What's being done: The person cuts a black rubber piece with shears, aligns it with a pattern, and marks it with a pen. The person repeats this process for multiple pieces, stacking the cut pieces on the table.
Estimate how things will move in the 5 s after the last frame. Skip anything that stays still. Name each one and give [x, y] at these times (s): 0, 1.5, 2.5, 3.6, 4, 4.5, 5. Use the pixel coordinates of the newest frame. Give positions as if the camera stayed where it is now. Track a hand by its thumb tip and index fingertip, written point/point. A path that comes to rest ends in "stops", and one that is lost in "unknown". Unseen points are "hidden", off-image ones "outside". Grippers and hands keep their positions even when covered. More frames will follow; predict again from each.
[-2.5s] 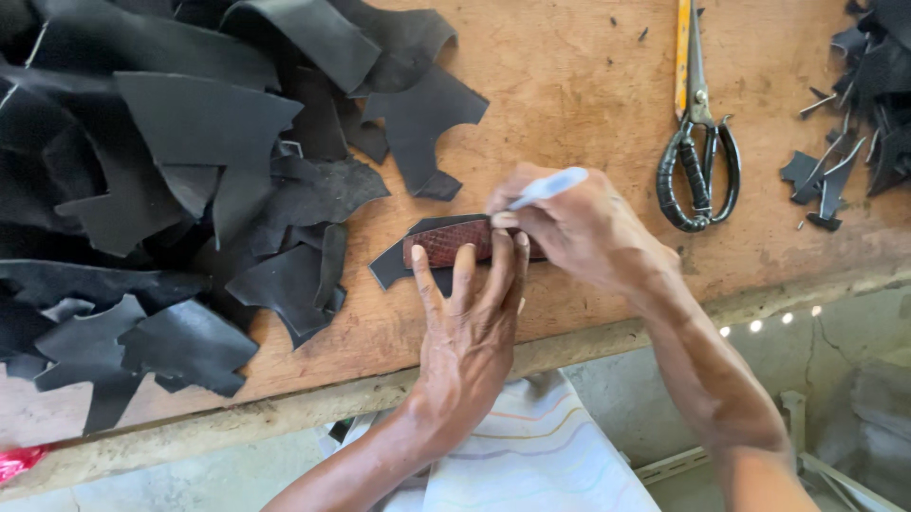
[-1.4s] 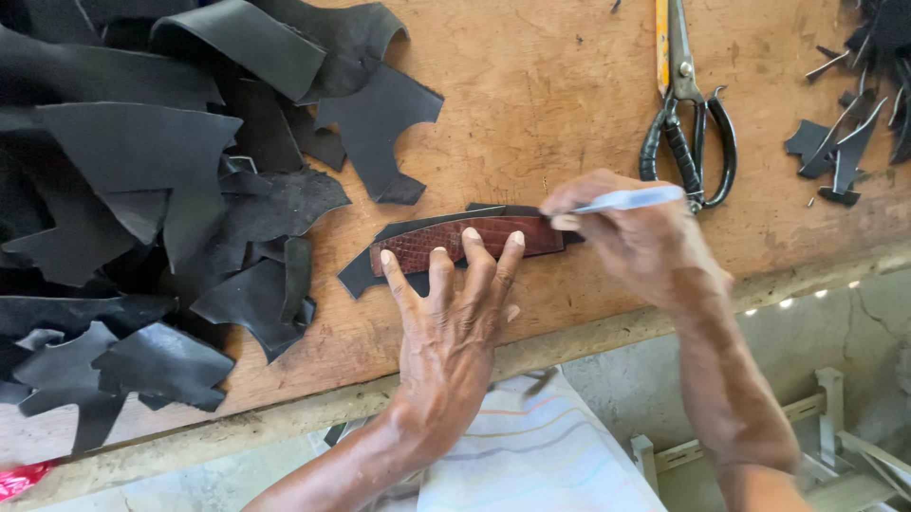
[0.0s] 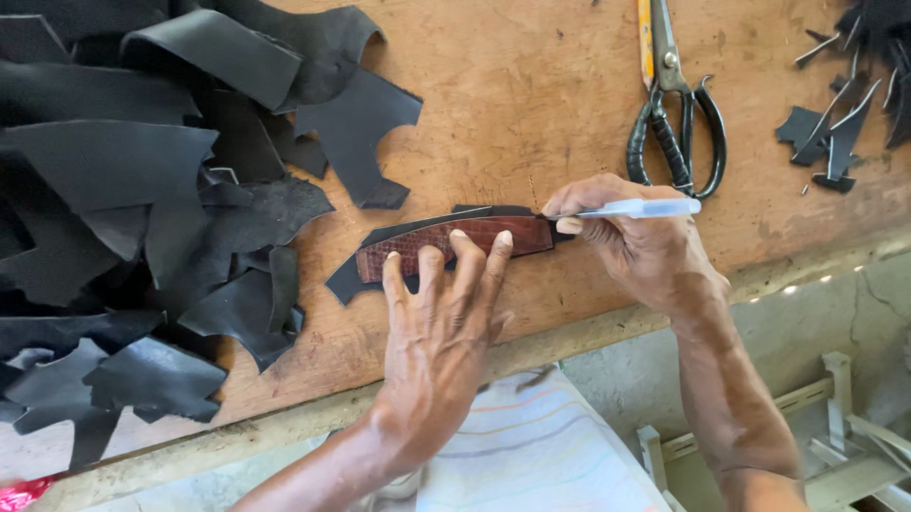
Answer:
white pen: [631, 209] [640, 228] [562, 291] [651, 249] [561, 278] [575, 273] [562, 270]
reddish-brown pattern template: [455, 243] [478, 235] [491, 232] [479, 236] [487, 235] stops
left hand: [503, 312]/[501, 233] [488, 248]/[485, 242] [449, 248]/[491, 235] [456, 244]/[505, 218] [459, 233]/[502, 240] [463, 233]/[493, 241] [469, 232]/[493, 243]
right hand: [559, 219]/[568, 207] [572, 246]/[580, 234] [502, 277]/[506, 263] [580, 256]/[585, 244] [507, 270]/[508, 263] [510, 263]/[510, 256] [500, 265]/[503, 254]

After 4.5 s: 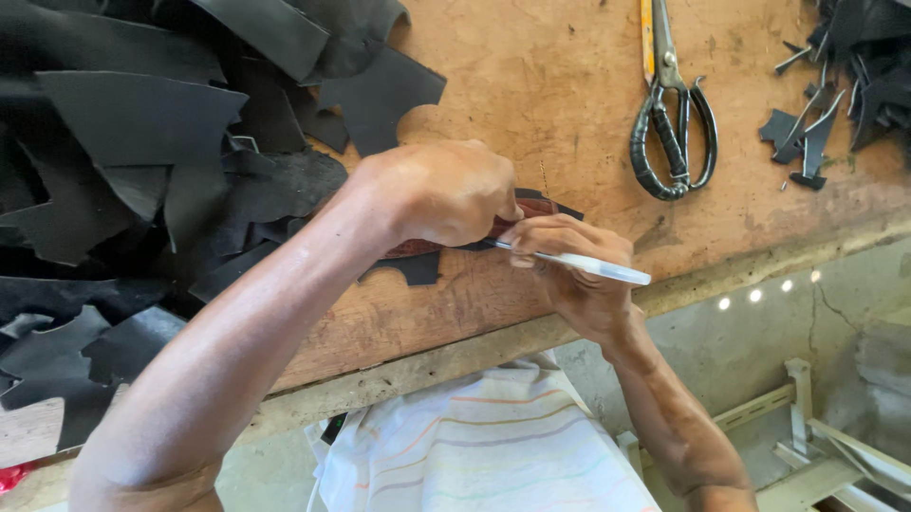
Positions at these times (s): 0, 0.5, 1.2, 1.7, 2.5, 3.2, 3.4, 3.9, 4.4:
white pen: [576, 262] [563, 259] [547, 253] [561, 253] [541, 262] [535, 259] [524, 273] [498, 281] [537, 274]
reddish-brown pattern template: [495, 225] [495, 224] [438, 241] [439, 241] [438, 242] [440, 242] [440, 241] [445, 235] [447, 237]
left hand: [467, 223]/[494, 233] [472, 222]/[494, 235] [471, 226]/[499, 236] [477, 225]/[501, 233] [472, 233]/[504, 236] [470, 224]/[516, 229] [478, 221]/[513, 227] [485, 212]/[523, 217] [484, 214]/[520, 219]
right hand: [513, 252]/[513, 245] [503, 254]/[507, 243] [493, 252]/[481, 244] [502, 250]/[497, 240] [486, 259]/[484, 249] [475, 259]/[465, 251] [471, 264]/[461, 254] [451, 268]/[437, 259] [476, 271]/[476, 253]

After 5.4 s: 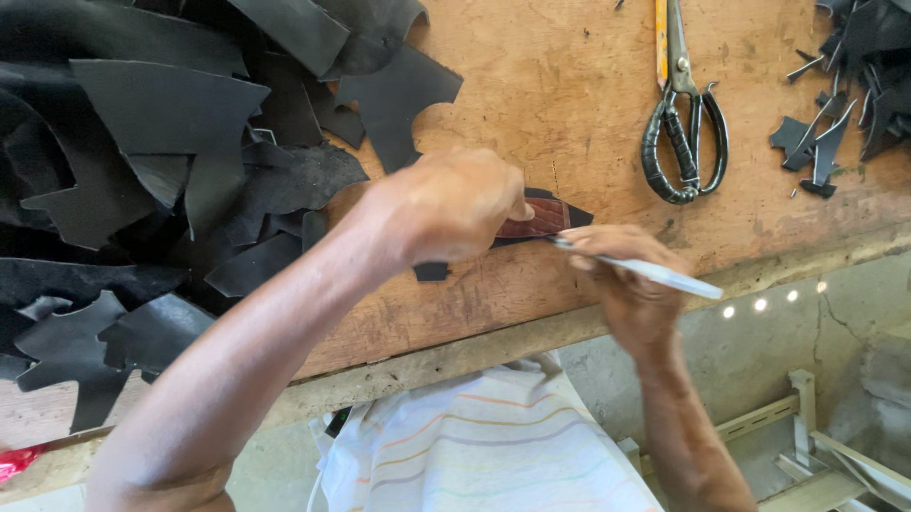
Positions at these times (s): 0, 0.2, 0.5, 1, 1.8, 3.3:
white pen: [641, 267] [668, 233] [532, 212] [589, 220] [587, 212] [592, 206]
reddish-brown pattern template: [510, 223] [502, 218] [498, 225] [543, 231] [639, 209] [639, 209]
left hand: [488, 211]/[523, 210] [486, 233]/[520, 218] [465, 243]/[507, 179] [473, 252]/[497, 161] [478, 253]/[486, 217] [487, 260]/[495, 217]
right hand: [575, 257]/[582, 246] [599, 236]/[602, 221] [527, 252]/[543, 199] [595, 269]/[613, 227] [521, 227]/[524, 217] [527, 216]/[531, 205]

